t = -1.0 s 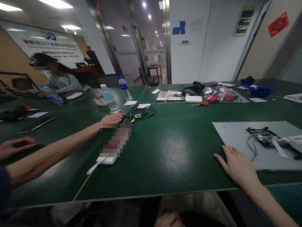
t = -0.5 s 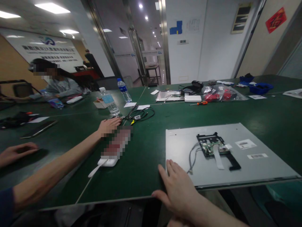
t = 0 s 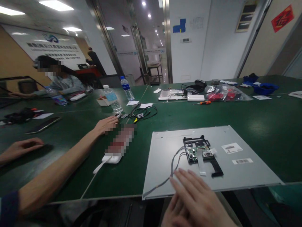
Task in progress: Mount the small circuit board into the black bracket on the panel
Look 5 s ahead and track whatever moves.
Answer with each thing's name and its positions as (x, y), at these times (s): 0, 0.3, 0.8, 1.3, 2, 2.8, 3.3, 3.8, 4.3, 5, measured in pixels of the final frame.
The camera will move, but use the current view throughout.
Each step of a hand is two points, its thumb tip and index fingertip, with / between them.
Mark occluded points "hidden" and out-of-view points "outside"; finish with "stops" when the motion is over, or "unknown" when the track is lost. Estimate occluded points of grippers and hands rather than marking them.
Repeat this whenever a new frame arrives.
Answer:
grey metal panel with black bracket: (202, 158) (201, 157) (195, 155) (194, 156) (190, 155) stops
small green circuit board with ribbon cable: (199, 153) (199, 153) (199, 153) (199, 153) (189, 146) (191, 146) stops
right hand: (178, 213)/(173, 181) (230, 168)/(230, 152) (223, 165)/(224, 151) (221, 159)/(220, 148) (190, 147)/(187, 144) (191, 150)/(189, 150) (189, 144)/(190, 145) (190, 146)/(190, 147) (190, 145)/(189, 145) (191, 149)/(189, 147)

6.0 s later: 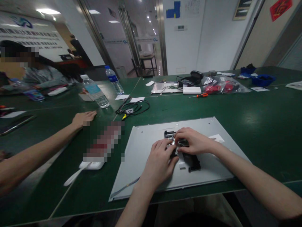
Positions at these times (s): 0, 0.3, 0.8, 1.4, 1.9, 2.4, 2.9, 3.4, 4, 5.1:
right hand: (179, 149)/(177, 146) (179, 154)/(176, 146) (179, 154)/(176, 146) (177, 146)/(174, 143) (178, 144)/(176, 144) stops

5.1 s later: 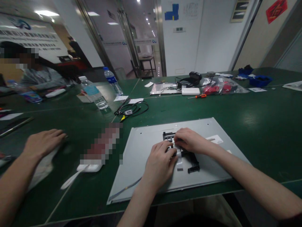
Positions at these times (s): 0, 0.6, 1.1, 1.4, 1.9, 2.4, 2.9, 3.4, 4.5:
left hand: (176, 157)/(178, 154) (176, 158)/(180, 158) (180, 160)/(181, 162) (183, 164)/(182, 163) (182, 166)/(182, 163) (182, 166)/(182, 163) (182, 166)/(182, 163) (182, 167)/(183, 163) (178, 158)/(181, 157)
right hand: (177, 143)/(176, 143) (178, 143)/(176, 144) (176, 143)/(175, 145) (176, 142)/(174, 144) (178, 137)/(177, 138) (181, 132)/(181, 134) (180, 132)/(184, 134) (177, 141)/(176, 143) (177, 143)/(175, 145)

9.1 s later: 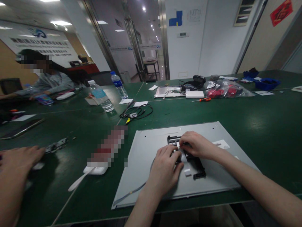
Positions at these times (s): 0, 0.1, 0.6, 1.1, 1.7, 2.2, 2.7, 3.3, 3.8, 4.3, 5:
left hand: (181, 164)/(184, 157) (181, 164)/(184, 157) (181, 164)/(184, 157) (182, 164)/(185, 154) (182, 165)/(185, 154) (183, 165)/(185, 155) (182, 165)/(185, 155) (184, 167)/(186, 155) (186, 168)/(186, 154) stops
right hand: (183, 147)/(181, 148) (183, 147)/(181, 148) (185, 147)/(182, 148) (186, 148)/(182, 148) (185, 148)/(182, 148) (187, 159)/(182, 153) (185, 162)/(180, 151) (186, 157)/(180, 149) (186, 156)/(181, 151) (185, 149)/(182, 150) (183, 148)/(184, 148)

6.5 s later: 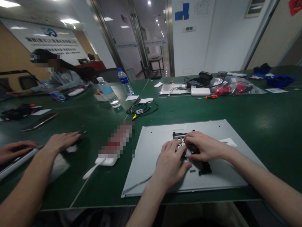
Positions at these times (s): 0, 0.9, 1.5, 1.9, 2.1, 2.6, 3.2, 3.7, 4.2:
left hand: (191, 164)/(190, 149) (191, 164)/(189, 152) (191, 163)/(190, 152) (191, 164)/(190, 154) (190, 164)/(190, 156) (189, 163)/(190, 158) (190, 164)/(191, 155) (190, 164)/(192, 154) (190, 164)/(191, 157)
right hand: (192, 157)/(189, 149) (190, 148)/(187, 150) (189, 146)/(185, 145) (190, 145)/(187, 147) (190, 145)/(187, 146) (191, 145)/(188, 145) (191, 143)/(188, 144) (188, 148)/(190, 152) (189, 149)/(190, 153)

